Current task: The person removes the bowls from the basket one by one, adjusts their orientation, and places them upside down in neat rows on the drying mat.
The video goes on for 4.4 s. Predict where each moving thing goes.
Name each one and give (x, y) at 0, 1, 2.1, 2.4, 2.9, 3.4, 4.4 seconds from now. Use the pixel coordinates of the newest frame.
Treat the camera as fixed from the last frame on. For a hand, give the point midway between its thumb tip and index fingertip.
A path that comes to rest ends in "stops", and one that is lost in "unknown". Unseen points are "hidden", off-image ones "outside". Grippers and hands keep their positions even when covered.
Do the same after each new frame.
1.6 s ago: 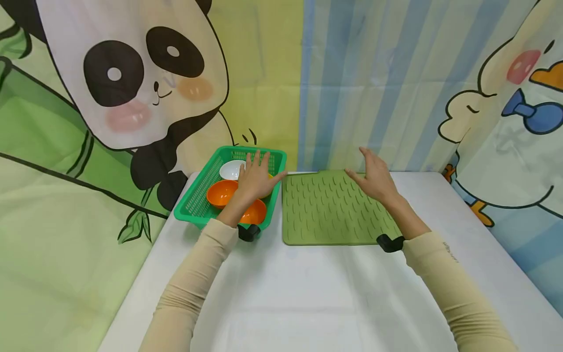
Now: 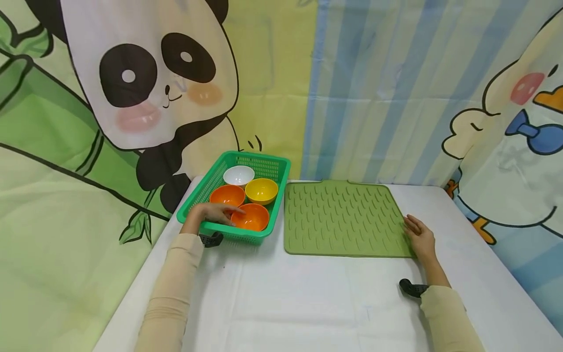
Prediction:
orange plastic bowl: (250, 218) (251, 216) (251, 202) (265, 191) (306, 202) (314, 209) (321, 203)
left hand: (237, 221) (239, 220) (236, 200) (249, 188) (287, 197) (296, 202) (302, 196)
right hand: (406, 222) (407, 227) (406, 227) (406, 228) (406, 227) (406, 227) (352, 220)

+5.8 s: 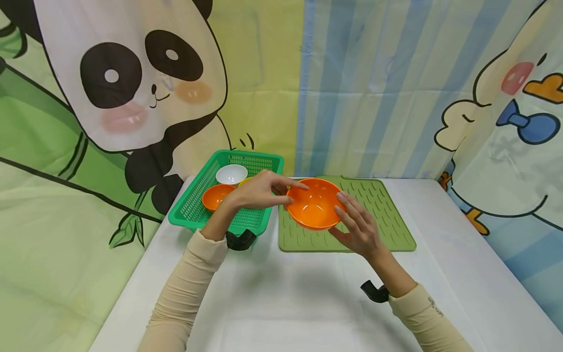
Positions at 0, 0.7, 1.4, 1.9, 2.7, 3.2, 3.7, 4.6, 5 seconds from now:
orange plastic bowl: (315, 203) (316, 204) (325, 199) (329, 188) (325, 198) (324, 212) (323, 219) stops
left hand: (299, 196) (300, 196) (299, 195) (297, 191) (308, 204) (311, 214) (312, 219) (315, 222) (316, 222)
right hand: (329, 217) (329, 216) (340, 201) (345, 192) (339, 196) (338, 199) (335, 204) (333, 210) (333, 210)

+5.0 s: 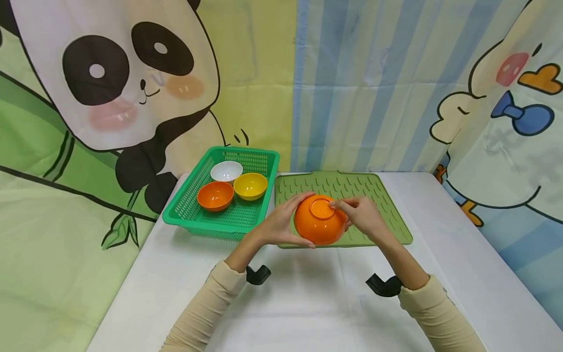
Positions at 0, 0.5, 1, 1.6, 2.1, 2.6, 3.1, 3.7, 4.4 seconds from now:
orange plastic bowl: (320, 220) (320, 215) (323, 198) (317, 187) (312, 194) stops
left hand: (313, 220) (314, 215) (318, 198) (313, 186) (307, 193) (306, 195) stops
right hand: (330, 207) (330, 199) (330, 180) (323, 170) (319, 180) (319, 182) unknown

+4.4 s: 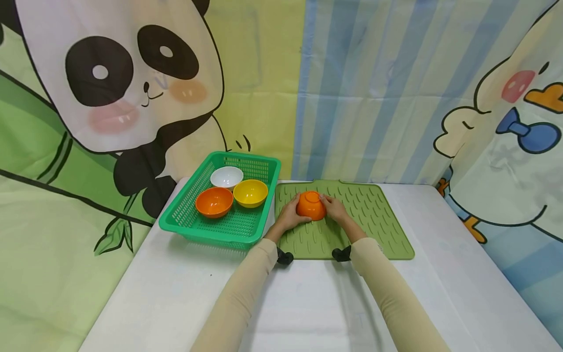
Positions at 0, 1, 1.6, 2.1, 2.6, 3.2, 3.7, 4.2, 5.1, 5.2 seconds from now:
orange plastic bowl: (215, 202) (215, 202) (215, 202) (215, 202) (215, 203) (215, 202) (211, 199) (234, 184) (308, 220) (309, 221)
left hand: (304, 205) (317, 230) (219, 187) (204, 202) (204, 205) (202, 206) (196, 201) (219, 186) (289, 216) (289, 217)

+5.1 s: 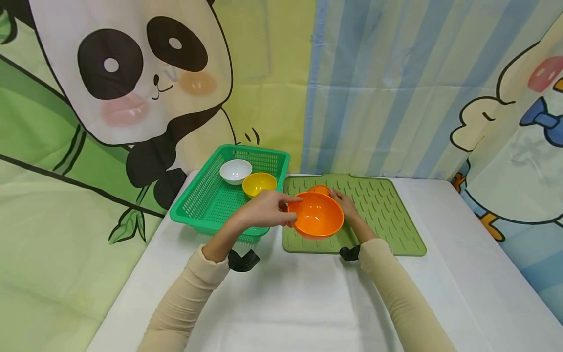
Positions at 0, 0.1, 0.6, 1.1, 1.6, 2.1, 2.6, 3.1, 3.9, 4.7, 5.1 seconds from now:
orange plastic bowl: (316, 215) (318, 216) (313, 213) (313, 209) (315, 206) (317, 208) (318, 207) (320, 206) (325, 203) (326, 197) (325, 196)
left hand: (297, 211) (297, 211) (295, 209) (294, 205) (297, 201) (298, 202) (300, 201) (302, 198) (300, 192) (297, 191) (305, 200)
right hand: (330, 190) (329, 190) (333, 193) (350, 186) (337, 220) (328, 219) (330, 217) (332, 215) (336, 204) (339, 199) (338, 197)

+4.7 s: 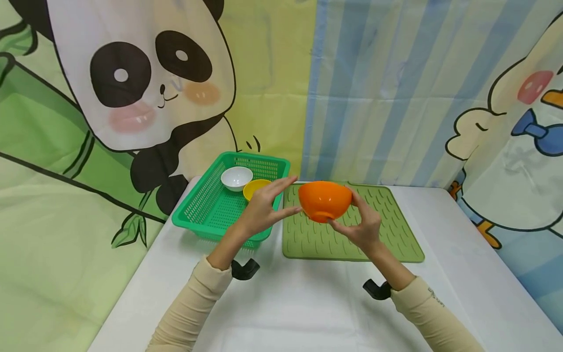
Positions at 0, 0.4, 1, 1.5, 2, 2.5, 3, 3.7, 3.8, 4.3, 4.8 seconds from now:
orange plastic bowl: (325, 200) (324, 199) (322, 198) (320, 203) (320, 211) (320, 216) (320, 216) (343, 206) (347, 205) (358, 202) (362, 205)
left hand: (296, 195) (304, 204) (306, 203) (307, 204) (311, 211) (313, 214) (312, 214) (338, 205) (343, 204) (352, 200) (355, 204)
right hand: (337, 203) (336, 201) (334, 197) (332, 198) (331, 202) (330, 205) (330, 205) (352, 197) (356, 196) (366, 195) (369, 197)

